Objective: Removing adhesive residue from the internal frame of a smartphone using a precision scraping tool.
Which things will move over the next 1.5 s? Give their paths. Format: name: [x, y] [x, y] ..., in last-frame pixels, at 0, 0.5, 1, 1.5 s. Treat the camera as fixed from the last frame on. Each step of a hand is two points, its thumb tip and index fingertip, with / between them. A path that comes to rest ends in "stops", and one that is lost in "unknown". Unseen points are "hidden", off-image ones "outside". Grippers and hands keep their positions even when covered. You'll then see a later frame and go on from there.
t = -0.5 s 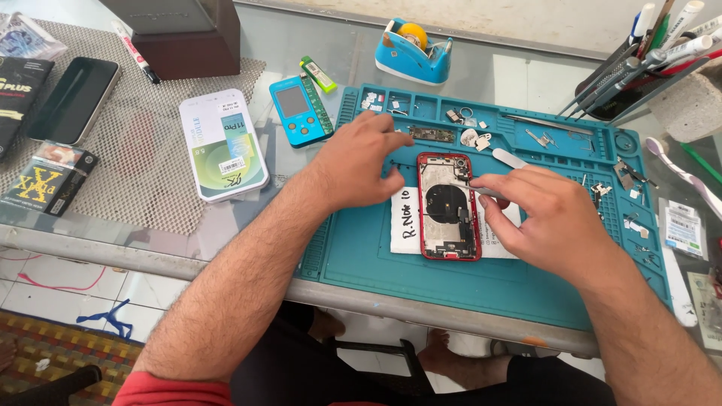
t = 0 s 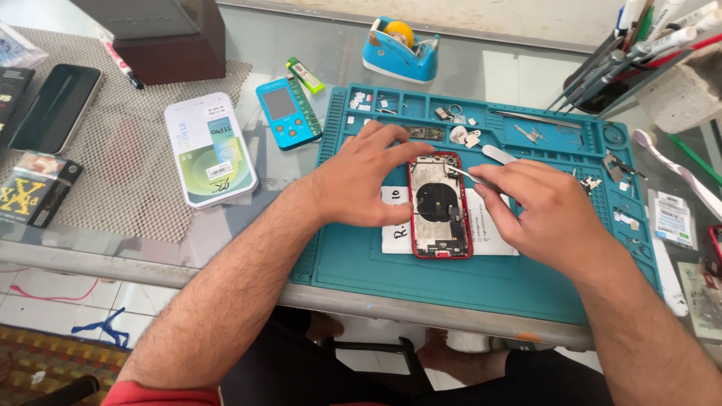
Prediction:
thin metal scraping tool: [477, 180] [487, 232] stops
left hand: [417, 211]/[432, 149] [412, 271]/[445, 155] stops
right hand: [480, 188]/[473, 173] [484, 240]/[472, 237] [478, 242]/[468, 241] [475, 242]/[467, 241]

